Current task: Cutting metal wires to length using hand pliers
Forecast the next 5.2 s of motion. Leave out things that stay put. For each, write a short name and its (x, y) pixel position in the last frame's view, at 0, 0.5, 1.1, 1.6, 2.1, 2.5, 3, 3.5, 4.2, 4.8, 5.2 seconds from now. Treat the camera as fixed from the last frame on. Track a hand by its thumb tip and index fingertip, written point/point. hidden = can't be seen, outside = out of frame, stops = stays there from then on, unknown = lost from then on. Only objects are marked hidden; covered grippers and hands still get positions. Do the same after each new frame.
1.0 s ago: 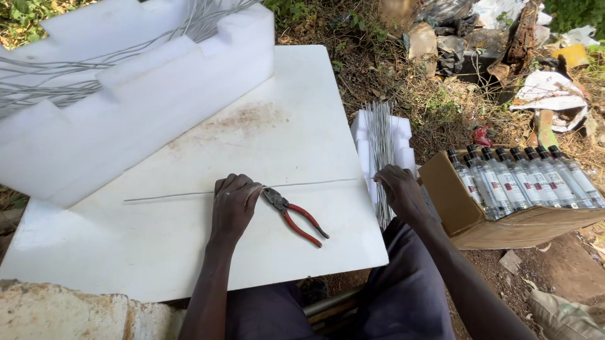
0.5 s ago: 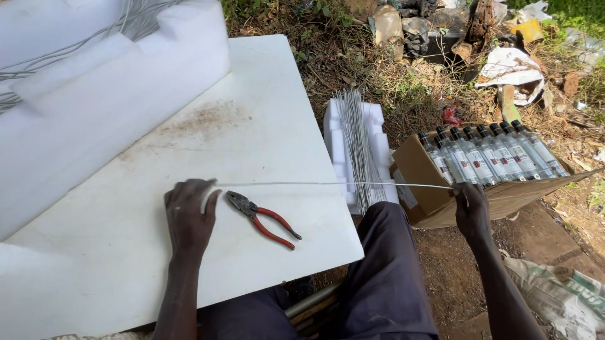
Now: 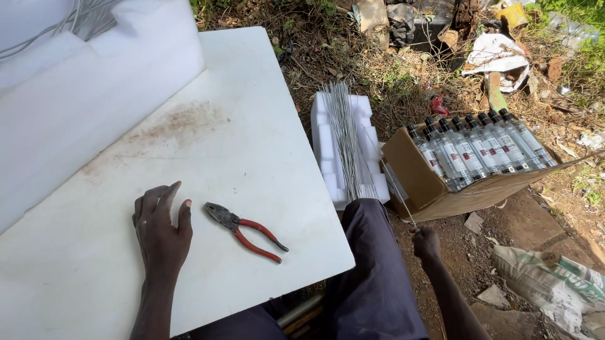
straight metal wire: (393, 183) (376, 174) (371, 176) (374, 188) hidden hidden hidden hidden hidden hidden hidden
left hand: (186, 201)/(179, 185) (198, 201)/(191, 181) (199, 200)/(190, 177) (194, 197)/(190, 174) (197, 191)/(191, 170) (172, 184)/(171, 209) (6, 45)/(11, 48) (40, 30)/(46, 44) (52, 36)/(61, 41) (46, 22)/(52, 43) (52, 32)/(52, 50)
right hand: (418, 231)/(411, 232) (386, 209)/(384, 208) (375, 185)/(378, 186) (390, 197)/(397, 198) (389, 185)/(388, 178) (337, 207)/(335, 186) (284, 224)/(284, 201) (289, 224)/(286, 204) (295, 227)/(292, 205) (291, 222)/(286, 206) (290, 222)/(284, 206)

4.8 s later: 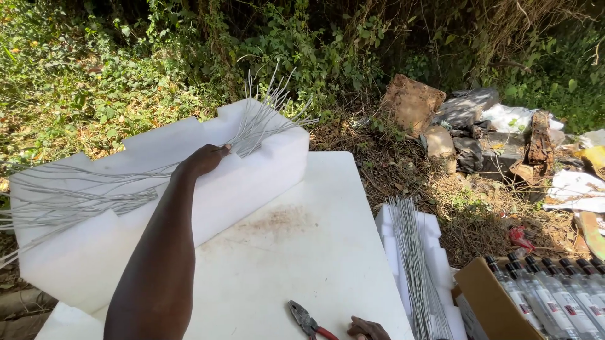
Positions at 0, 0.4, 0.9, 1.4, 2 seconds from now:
curved metal wire: hidden (211, 156) (213, 99) (298, 98) (273, 177)
left hand: (230, 145)/(223, 154) (232, 151)/(226, 161) (237, 72)/(239, 87) (366, 51)/(360, 74) (306, 67)/(324, 69)
right hand: (360, 336)/(355, 315) (360, 336)/(355, 315) (364, 333)/(356, 318) outside/(361, 314) outside

